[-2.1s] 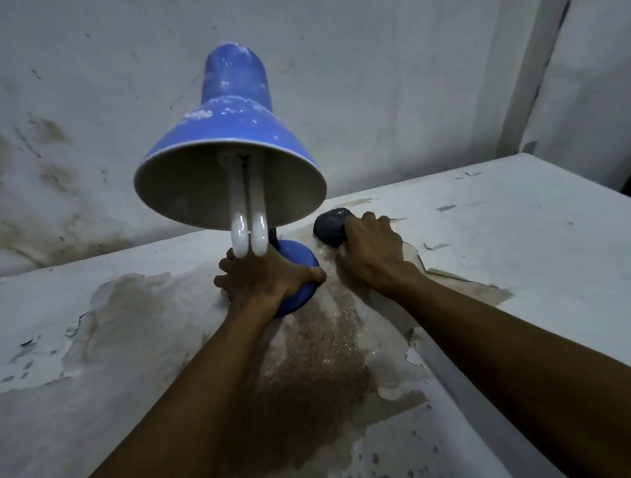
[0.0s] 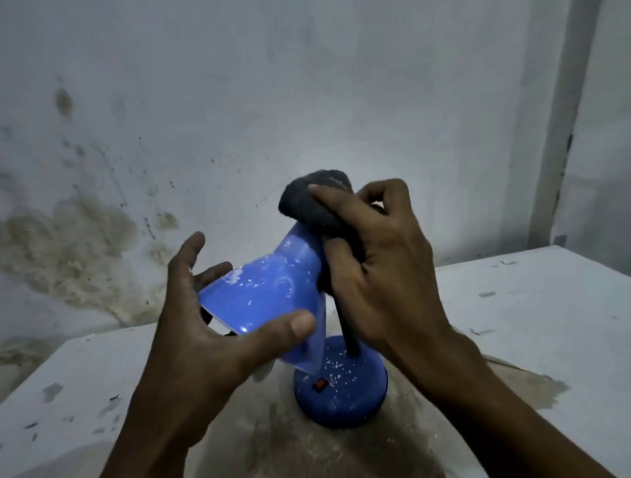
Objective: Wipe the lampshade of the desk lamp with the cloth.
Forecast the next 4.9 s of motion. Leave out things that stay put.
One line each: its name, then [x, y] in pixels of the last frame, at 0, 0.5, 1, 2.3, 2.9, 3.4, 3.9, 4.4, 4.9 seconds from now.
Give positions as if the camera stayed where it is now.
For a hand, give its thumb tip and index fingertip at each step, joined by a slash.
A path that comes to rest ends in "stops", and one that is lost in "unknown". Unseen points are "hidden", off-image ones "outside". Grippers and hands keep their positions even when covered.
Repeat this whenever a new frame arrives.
blue desk lamp: [284, 301] [271, 304] [308, 288] [285, 297] [292, 299] [287, 295] [281, 293] [283, 292] [290, 297]
dark gray cloth: [321, 207] [323, 211] [339, 206] [327, 295] [348, 271] [350, 327] [330, 324] [330, 335] [344, 329]
left hand: [308, 355]/[215, 215] [300, 375]/[219, 225] [341, 355]/[273, 247] [314, 356]/[270, 256] [308, 360]/[267, 256] [305, 344]/[258, 252] [285, 316]/[253, 261] [282, 302]/[258, 265] [280, 307]/[255, 267]
right hand: [337, 229]/[310, 176] [337, 240]/[309, 188] [348, 218]/[324, 179] [345, 307]/[303, 270] [363, 283]/[334, 243] [353, 339]/[334, 290] [343, 349]/[314, 296] [336, 367]/[314, 309] [340, 335]/[330, 284]

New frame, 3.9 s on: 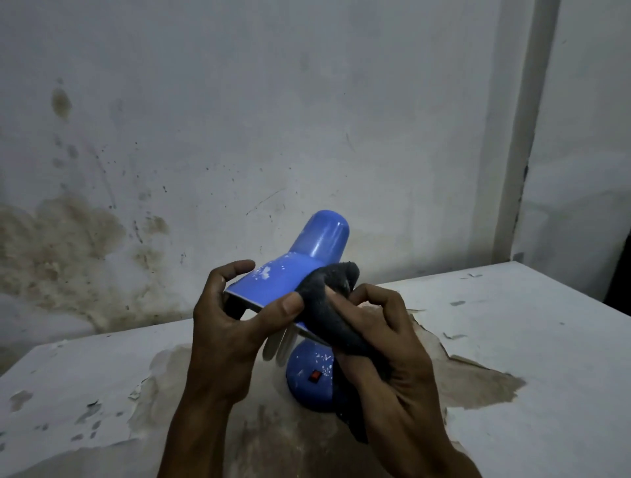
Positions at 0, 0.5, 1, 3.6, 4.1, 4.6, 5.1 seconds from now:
blue desk lamp: [288, 291] [289, 290] [295, 295] hidden [288, 296] [295, 301] [300, 300]
dark gray cloth: [333, 317] [334, 326] [346, 321] hidden [346, 284] [332, 250] [319, 225]
right hand: [343, 340]/[322, 292] [338, 356]/[322, 303] [341, 328]/[336, 281] unknown

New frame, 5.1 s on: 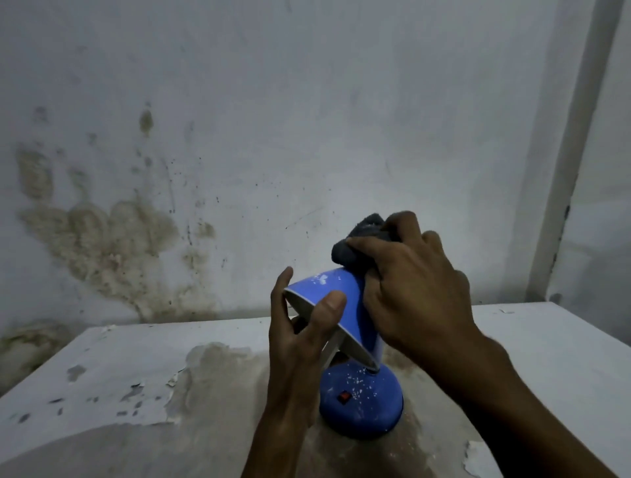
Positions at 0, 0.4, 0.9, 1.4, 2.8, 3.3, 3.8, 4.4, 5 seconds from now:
blue desk lamp: [340, 310] [331, 307] [340, 311] [342, 315] [348, 311] [387, 307] [422, 304] [410, 305] [410, 305]
dark gray cloth: [363, 246] [342, 258] [355, 268] [366, 268] [410, 325] [425, 334] [438, 341] [409, 432] [315, 344]
left hand: [346, 302]/[298, 262] [352, 310]/[295, 266] [359, 312]/[310, 270] [364, 333]/[308, 278] [384, 334]/[293, 300] unknown
right hand: [365, 263]/[341, 240] [352, 271]/[324, 240] [368, 280]/[337, 243] [379, 284]/[348, 253] [390, 332]/[398, 280] unknown

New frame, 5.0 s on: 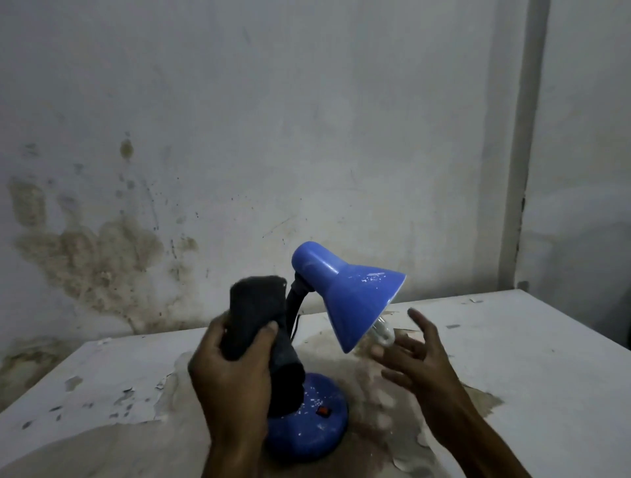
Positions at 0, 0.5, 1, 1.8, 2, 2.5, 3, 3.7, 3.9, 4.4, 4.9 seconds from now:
dark gray cloth: [264, 335] [318, 268] [332, 296] [311, 249] [292, 259] [319, 323] [317, 336] [366, 271] [365, 277] [363, 277] [330, 272]
left hand: [273, 321]/[252, 304] [309, 288]/[314, 249] [319, 318]/[322, 273] [295, 259]/[310, 232] [285, 254]/[297, 258] [328, 337]/[316, 304] [312, 341]/[324, 329] [346, 277]/[370, 263] [338, 272]/[376, 258] [337, 269]/[380, 260] [301, 285]/[344, 253]
right hand: [370, 361]/[401, 305] [341, 341]/[385, 253] [346, 345]/[379, 262] [342, 343]/[378, 260] [345, 347]/[383, 263] [346, 342]/[387, 266] [341, 342]/[383, 266] [331, 345]/[423, 245] [331, 344]/[431, 244] [331, 340]/[413, 238] [332, 344]/[414, 240]

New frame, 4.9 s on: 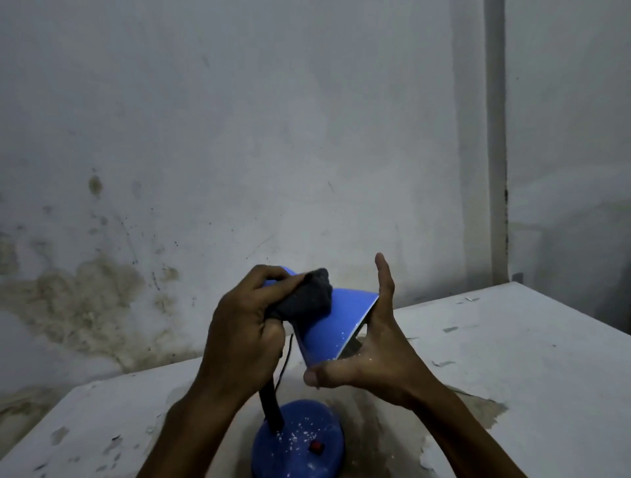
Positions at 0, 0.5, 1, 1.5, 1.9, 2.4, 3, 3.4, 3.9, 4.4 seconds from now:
dark gray cloth: [301, 299] [301, 308] [328, 358] [328, 391] [301, 369] [313, 391] [333, 391] [341, 415] [323, 400] [336, 414]
left hand: [270, 315]/[313, 276] [281, 320]/[315, 282] [305, 371]/[333, 326] [308, 391]/[328, 357] [295, 365]/[308, 353] [309, 386]/[315, 357] [327, 383]/[334, 368] [337, 404]/[342, 382] [321, 393]/[330, 373] [334, 409]/[342, 388]
right hand: [308, 378]/[388, 253] [305, 386]/[372, 251] [359, 280]/[367, 253] [345, 296]/[363, 258] [350, 294]/[364, 264] [321, 329]/[361, 261] [346, 329]/[365, 260] [344, 332]/[353, 267] stops

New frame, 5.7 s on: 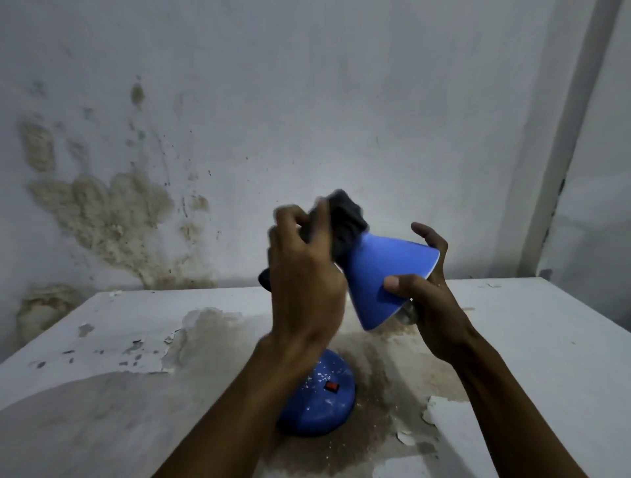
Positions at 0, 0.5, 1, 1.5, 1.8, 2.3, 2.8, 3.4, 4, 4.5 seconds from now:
blue desk lamp: [383, 271] [384, 270] [382, 270] [376, 267] [376, 268] [373, 265] [374, 271] [368, 267] [372, 272] [363, 285]
dark gray cloth: [333, 227] [325, 207] [303, 232] [297, 228] [308, 234] [335, 231] [340, 221] [345, 216] [387, 224] [415, 266]
left hand: [312, 247]/[320, 197] [298, 226]/[318, 211] [289, 254]/[308, 239] [286, 242]/[295, 234] [285, 246]/[304, 223] [306, 233]/[335, 198] [317, 224]/[343, 208] [321, 212]/[332, 207] [362, 226]/[364, 227] [378, 254]/[444, 234]
right hand: [387, 288]/[407, 223] [393, 293]/[402, 230] [400, 289]/[398, 249] [396, 283]/[390, 245] [395, 283]/[388, 243] [382, 278]/[386, 242] [388, 284]/[389, 246] [377, 285]/[384, 235] [362, 308]/[397, 219] [356, 323]/[403, 216]

